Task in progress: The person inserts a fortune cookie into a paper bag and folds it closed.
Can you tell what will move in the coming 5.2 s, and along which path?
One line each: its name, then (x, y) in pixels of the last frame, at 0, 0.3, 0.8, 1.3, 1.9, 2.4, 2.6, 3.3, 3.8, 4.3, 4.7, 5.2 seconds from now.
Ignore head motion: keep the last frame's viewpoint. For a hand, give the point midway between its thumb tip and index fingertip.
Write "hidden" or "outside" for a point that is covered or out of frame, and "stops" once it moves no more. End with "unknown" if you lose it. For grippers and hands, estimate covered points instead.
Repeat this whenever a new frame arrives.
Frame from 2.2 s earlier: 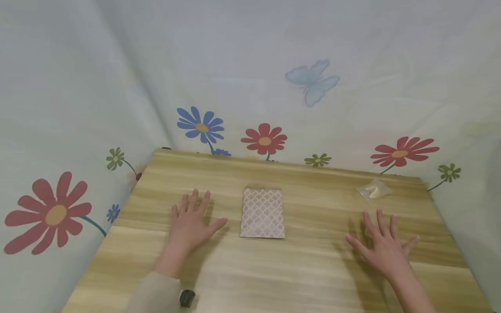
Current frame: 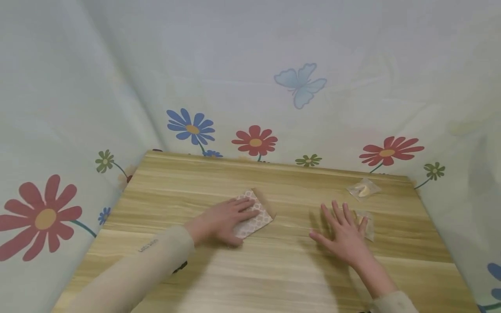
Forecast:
left hand: (247, 224) (247, 220) (252, 205) (248, 206) (246, 214) (242, 217) (242, 216) (248, 210) (250, 206) stops

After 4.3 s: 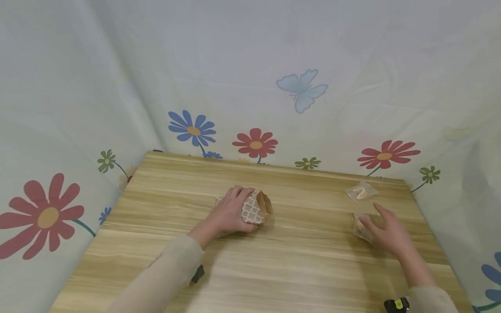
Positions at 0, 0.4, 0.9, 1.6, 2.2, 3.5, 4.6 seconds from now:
wrapped fortune cookie: (364, 226) (362, 226) (355, 221) (344, 217) (313, 207) (272, 198) (262, 200)
right hand: (359, 209) (360, 218) (352, 217) (335, 215) (306, 205) (265, 198) (261, 196)

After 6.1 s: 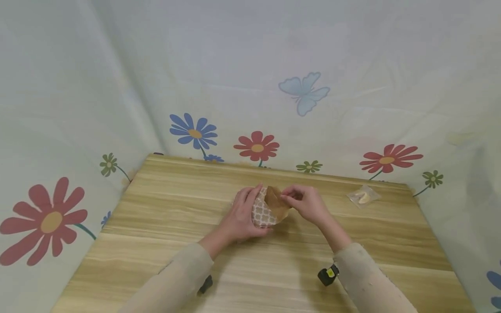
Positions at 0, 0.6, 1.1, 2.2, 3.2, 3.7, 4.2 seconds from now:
wrapped fortune cookie: (364, 197) (364, 197) (362, 198) (362, 196) (352, 195) (347, 193) (336, 189)
right hand: (276, 197) (311, 192) (355, 190) (365, 189) (350, 191) (344, 189) (331, 185)

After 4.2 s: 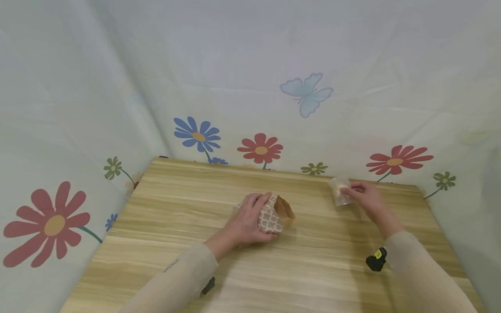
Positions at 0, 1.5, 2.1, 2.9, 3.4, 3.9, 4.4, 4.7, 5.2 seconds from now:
wrapped fortune cookie: (341, 191) (288, 202) (283, 201) (276, 206) (275, 205) hidden hidden hidden hidden
right hand: (336, 187) (286, 201) (280, 200) (274, 207) (274, 207) (274, 211) (287, 205) (288, 208) (286, 202)

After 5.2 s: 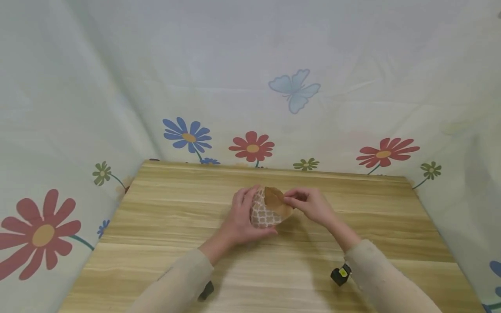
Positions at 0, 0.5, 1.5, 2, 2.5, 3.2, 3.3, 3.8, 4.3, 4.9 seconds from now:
patterned paper bag: (264, 214) (266, 218) (267, 226) (267, 222) (271, 223) (272, 226) stops
left hand: (262, 205) (257, 194) (258, 204) (257, 201) (257, 203) (253, 198) stops

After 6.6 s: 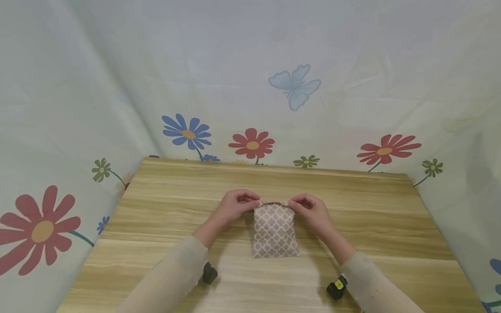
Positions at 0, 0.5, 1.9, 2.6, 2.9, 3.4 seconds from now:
right hand: (284, 202) (285, 201) (274, 203) (270, 203) (266, 203) (264, 204)

